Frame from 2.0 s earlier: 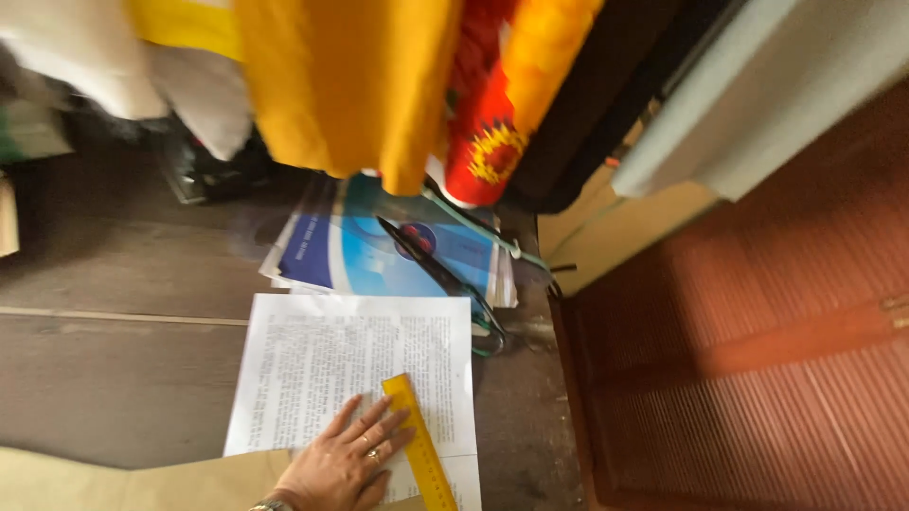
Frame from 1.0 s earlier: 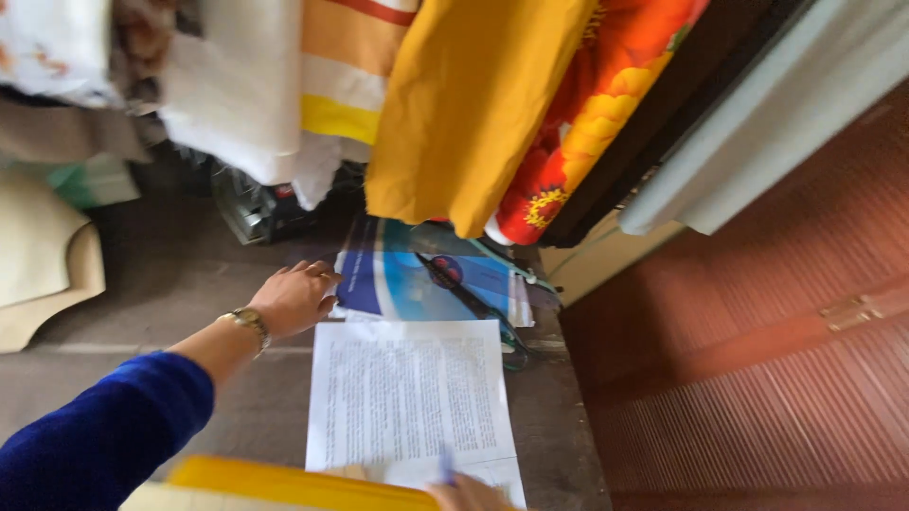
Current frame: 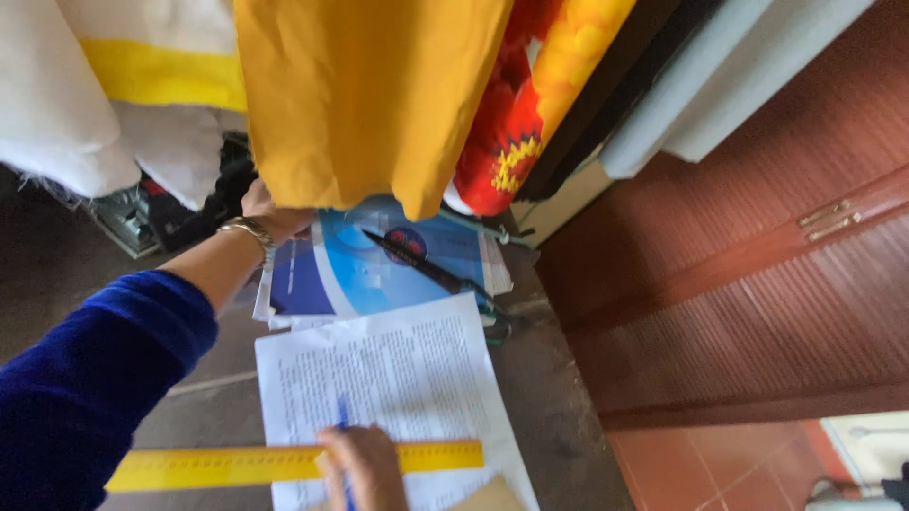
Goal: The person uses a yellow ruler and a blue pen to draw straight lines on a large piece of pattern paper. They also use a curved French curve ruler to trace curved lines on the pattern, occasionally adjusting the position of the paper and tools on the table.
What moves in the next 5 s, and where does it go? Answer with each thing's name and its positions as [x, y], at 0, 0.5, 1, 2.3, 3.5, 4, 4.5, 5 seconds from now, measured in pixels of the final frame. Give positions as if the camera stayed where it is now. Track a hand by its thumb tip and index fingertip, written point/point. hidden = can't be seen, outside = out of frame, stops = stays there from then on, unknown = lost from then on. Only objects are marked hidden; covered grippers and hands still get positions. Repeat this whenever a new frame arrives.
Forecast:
yellow straight ruler: [220, 467] [162, 481] [188, 456] [195, 377] stops
blue pen: [345, 454] [450, 462] outside outside outside stops
translucent yellowish French curve ruler: hidden [360, 443] [555, 480] outside outside stops
left hand: [305, 199]/[310, 204] [353, 472]/[348, 458] [340, 466]/[339, 415] [446, 506]/[454, 450] [449, 495]/[453, 446] stops
right hand: [330, 455]/[325, 440] [425, 436]/[434, 402] outside outside outside/[520, 506] stops

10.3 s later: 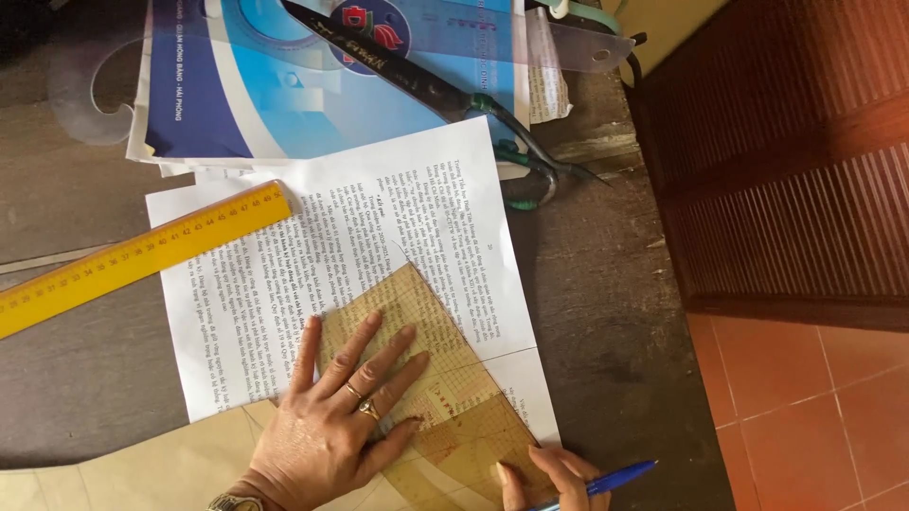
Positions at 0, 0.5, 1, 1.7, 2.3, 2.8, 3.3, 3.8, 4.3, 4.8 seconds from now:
blue pen: [589, 488] [603, 489] [409, 283] [329, 280] [400, 232] [431, 213] [487, 250] [579, 480] [598, 444] [771, 434]
translucent yellowish French curve ruler: [454, 433] [436, 447] outside [292, 505] [304, 489] [305, 482] [298, 491] [418, 500] [434, 499] outside
left hand: [420, 422]/[425, 353] [420, 423]/[424, 356] [407, 430]/[410, 368] [403, 426]/[406, 368] [406, 424]/[409, 366] [406, 426]/[409, 365] [403, 425]/[406, 366] [365, 359]/[366, 325] [351, 346]/[357, 353] outside
right hand: [503, 460]/[536, 450] [533, 462]/[549, 449] [362, 295]/[346, 288] [285, 312]/[299, 313] [363, 262]/[372, 264] [394, 241]/[404, 248] [435, 270]/[432, 274] [539, 492]/[539, 460] [566, 446]/[560, 429] [701, 436]/[690, 399]

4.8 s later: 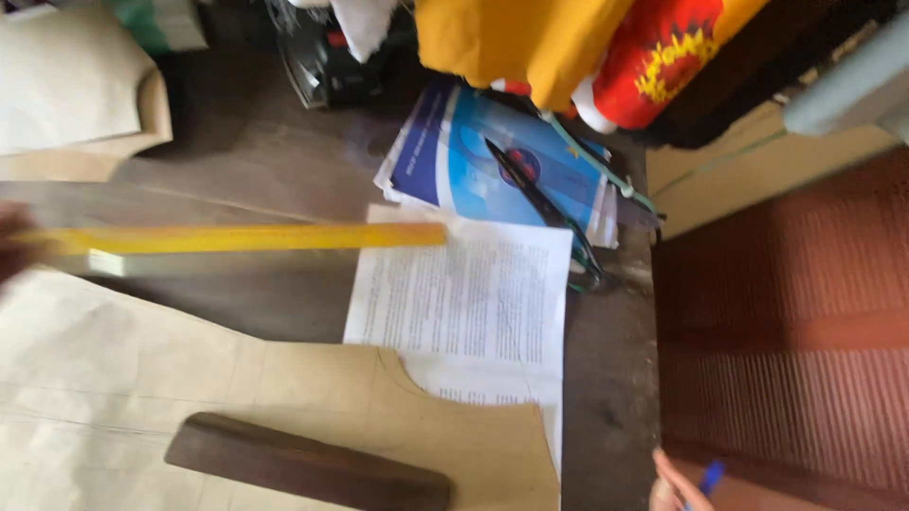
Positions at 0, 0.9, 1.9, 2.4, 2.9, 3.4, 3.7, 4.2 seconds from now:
yellow straight ruler: [227, 238] [308, 236] [330, 372] [324, 367] [324, 364] [315, 364] [315, 361] [323, 358]
blue pen: [703, 490] [637, 498] [546, 366] [526, 336] [517, 335] [516, 330] stops
translucent yellowish French curve ruler: [92, 258] [215, 165] stops
left hand: [91, 246]/[91, 221] [231, 254]/[228, 220] [360, 374]/[375, 340] [358, 382]/[364, 340] [348, 379]/[355, 337] [326, 386]/[339, 337] [316, 381]/[326, 347] [340, 375]/[365, 342]
right hand: [656, 482]/[653, 456] [614, 472]/[608, 453] [526, 352]/[528, 334] [513, 328]/[510, 310] [507, 324]/[500, 310] [503, 318]/[501, 303] [501, 319]/[500, 305] [496, 322]/[497, 312]

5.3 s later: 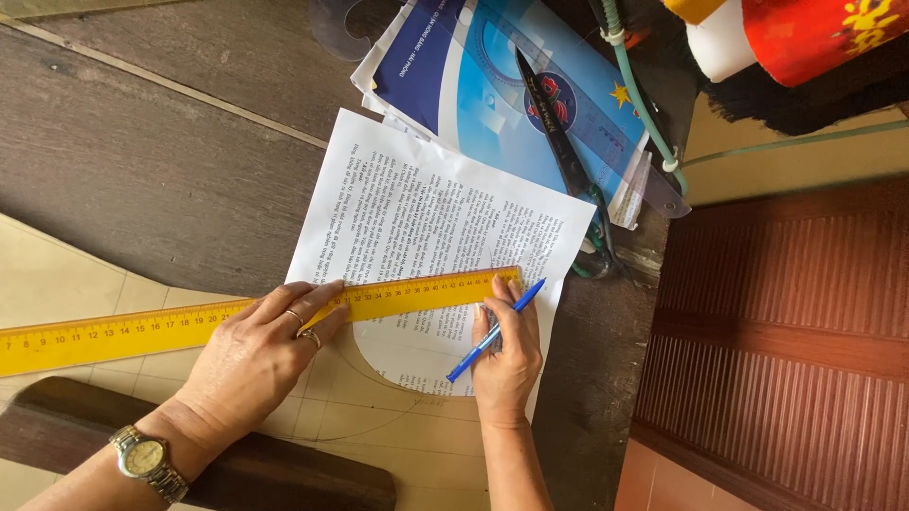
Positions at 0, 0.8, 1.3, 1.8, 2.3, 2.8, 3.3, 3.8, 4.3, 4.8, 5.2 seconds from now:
yellow straight ruler: [263, 315] [261, 315] [261, 316] [261, 314] [262, 313] [280, 312] stops
blue pen: [496, 331] [495, 331] [495, 332] [495, 330] [495, 330] [498, 329] [567, 283] [559, 258] [559, 249] [446, 251] [373, 258]
left hand: [311, 335]/[342, 307] [312, 334]/[340, 308] [312, 332]/[339, 308] [312, 334]/[339, 308] [311, 336]/[339, 308] [332, 358]/[370, 322] [387, 346]/[423, 288] [389, 354]/[423, 298] [390, 354]/[419, 299] [399, 357]/[423, 295] [397, 356]/[386, 324]
right hand: [479, 310]/[485, 301] [478, 311]/[484, 302] [478, 311]/[484, 302] [477, 311]/[483, 300] [478, 310]/[483, 301] [490, 309]/[491, 294] [538, 270]/[520, 266] [529, 254]/[519, 261] [530, 248]/[524, 256] [409, 260]/[402, 271] [337, 269]/[336, 279]

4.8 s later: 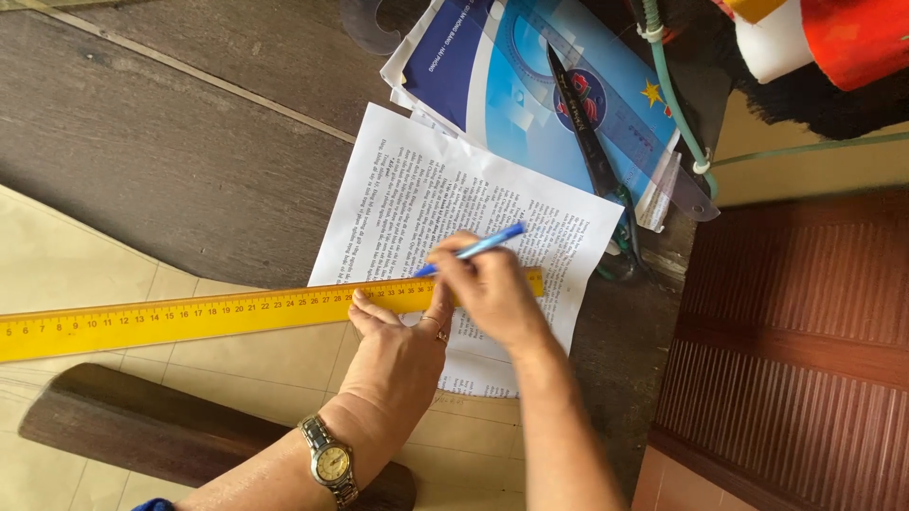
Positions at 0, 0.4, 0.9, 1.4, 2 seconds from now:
yellow straight ruler: [304, 307] [304, 304] [285, 310] [260, 307] [279, 434]
blue pen: [472, 250] [400, 255] [620, 318] [605, 486] [555, 502]
left hand: [418, 353]/[444, 292] [416, 353]/[406, 320] [402, 341]/[434, 306] [181, 347]/[185, 292] [184, 403]/[154, 387]
right hand: [434, 258]/[427, 268] [365, 265]/[363, 274] [586, 306]/[574, 297] [589, 454]/[569, 434] [493, 485]/[529, 455]

